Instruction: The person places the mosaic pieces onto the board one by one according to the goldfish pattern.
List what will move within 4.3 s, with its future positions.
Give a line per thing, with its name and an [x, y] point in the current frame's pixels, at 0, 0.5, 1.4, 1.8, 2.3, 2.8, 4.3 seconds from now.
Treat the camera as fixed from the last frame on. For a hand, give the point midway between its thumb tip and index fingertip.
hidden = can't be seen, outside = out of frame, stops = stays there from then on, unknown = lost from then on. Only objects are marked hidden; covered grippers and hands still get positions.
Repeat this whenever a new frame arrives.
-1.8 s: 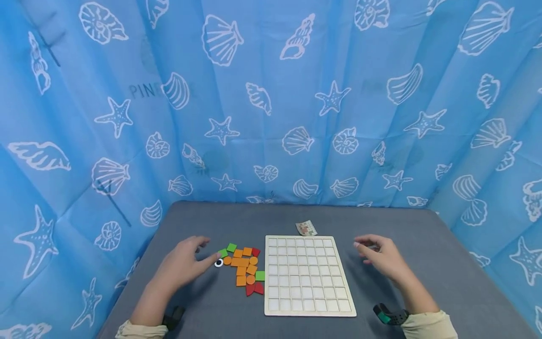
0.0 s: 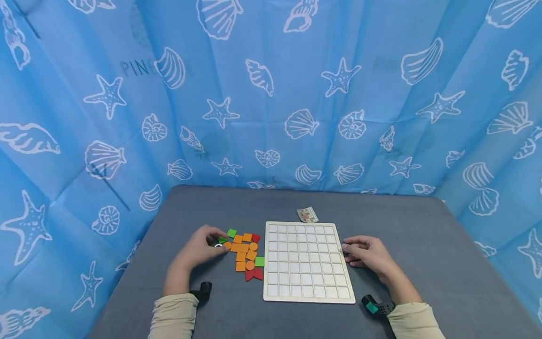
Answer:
orange round mosaic piece: [227, 245] [227, 246] [226, 245] [227, 245] [226, 241] [230, 237] [268, 239]
left hand: [232, 244] [233, 247] [232, 247] [232, 245] [232, 241] [236, 237] [276, 240]

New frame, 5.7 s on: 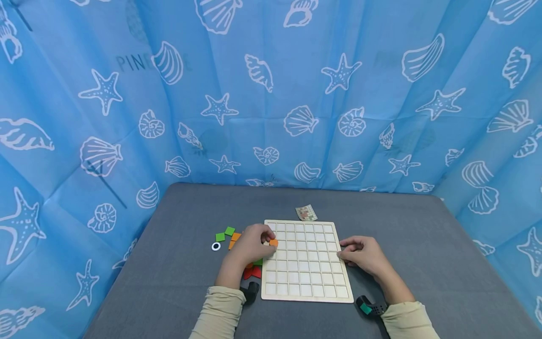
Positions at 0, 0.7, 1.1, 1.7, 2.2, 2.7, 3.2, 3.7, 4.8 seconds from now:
left hand: [281, 245] [281, 245] [279, 245] [279, 244] [280, 244] [271, 235] [239, 234] [231, 237] [255, 262]

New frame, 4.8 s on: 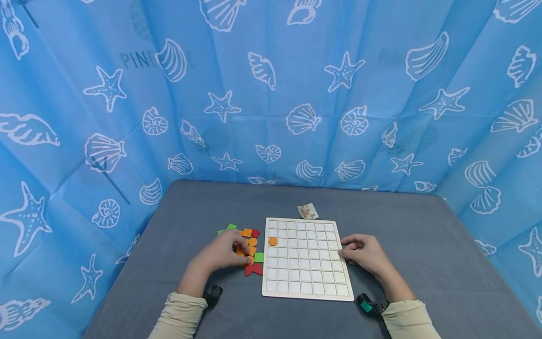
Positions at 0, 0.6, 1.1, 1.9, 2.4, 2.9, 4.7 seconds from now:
orange round mosaic piece: [250, 259] [250, 256] [248, 254] [248, 255] [248, 256] [252, 254] [272, 261]
left hand: [256, 259] [256, 257] [256, 258] [254, 258] [255, 258] [260, 257] [276, 261]

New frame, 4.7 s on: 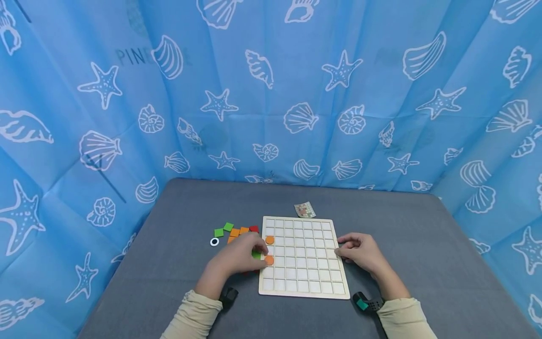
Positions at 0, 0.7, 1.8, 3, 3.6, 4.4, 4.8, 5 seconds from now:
orange round mosaic piece: [253, 236] [253, 236] [253, 235] [254, 236] [253, 236] [258, 238] [267, 250] [272, 258]
left hand: [273, 259] [257, 240] [261, 236] [260, 239] [259, 238] [265, 240] [275, 253] [280, 261]

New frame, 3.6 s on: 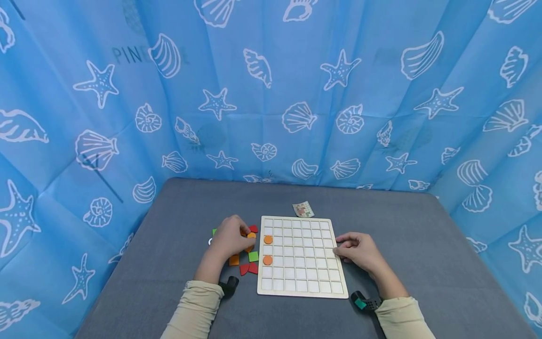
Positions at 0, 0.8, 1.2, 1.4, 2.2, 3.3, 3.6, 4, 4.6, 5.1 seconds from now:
orange round mosaic piece: [252, 235] [257, 237] [265, 250] [270, 258] [277, 272] stops
left hand: [257, 238] [264, 240] [273, 253] [278, 261] [284, 275] [285, 275] [285, 270] [273, 237] [261, 226] [261, 232]

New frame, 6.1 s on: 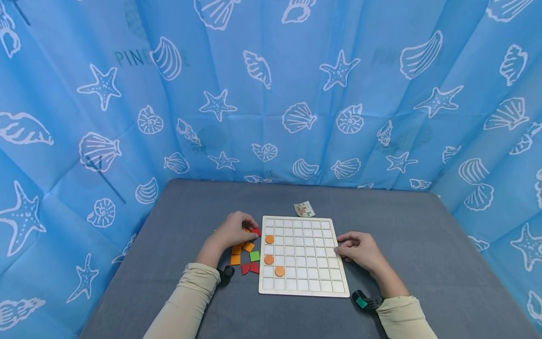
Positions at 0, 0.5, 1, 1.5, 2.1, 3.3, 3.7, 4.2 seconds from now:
red mosaic piece: [256, 232] [256, 231] [255, 231] [255, 231] [280, 246] [292, 272] stops
left hand: [264, 233] [264, 233] [265, 233] [265, 233] [288, 248] [298, 272] stops

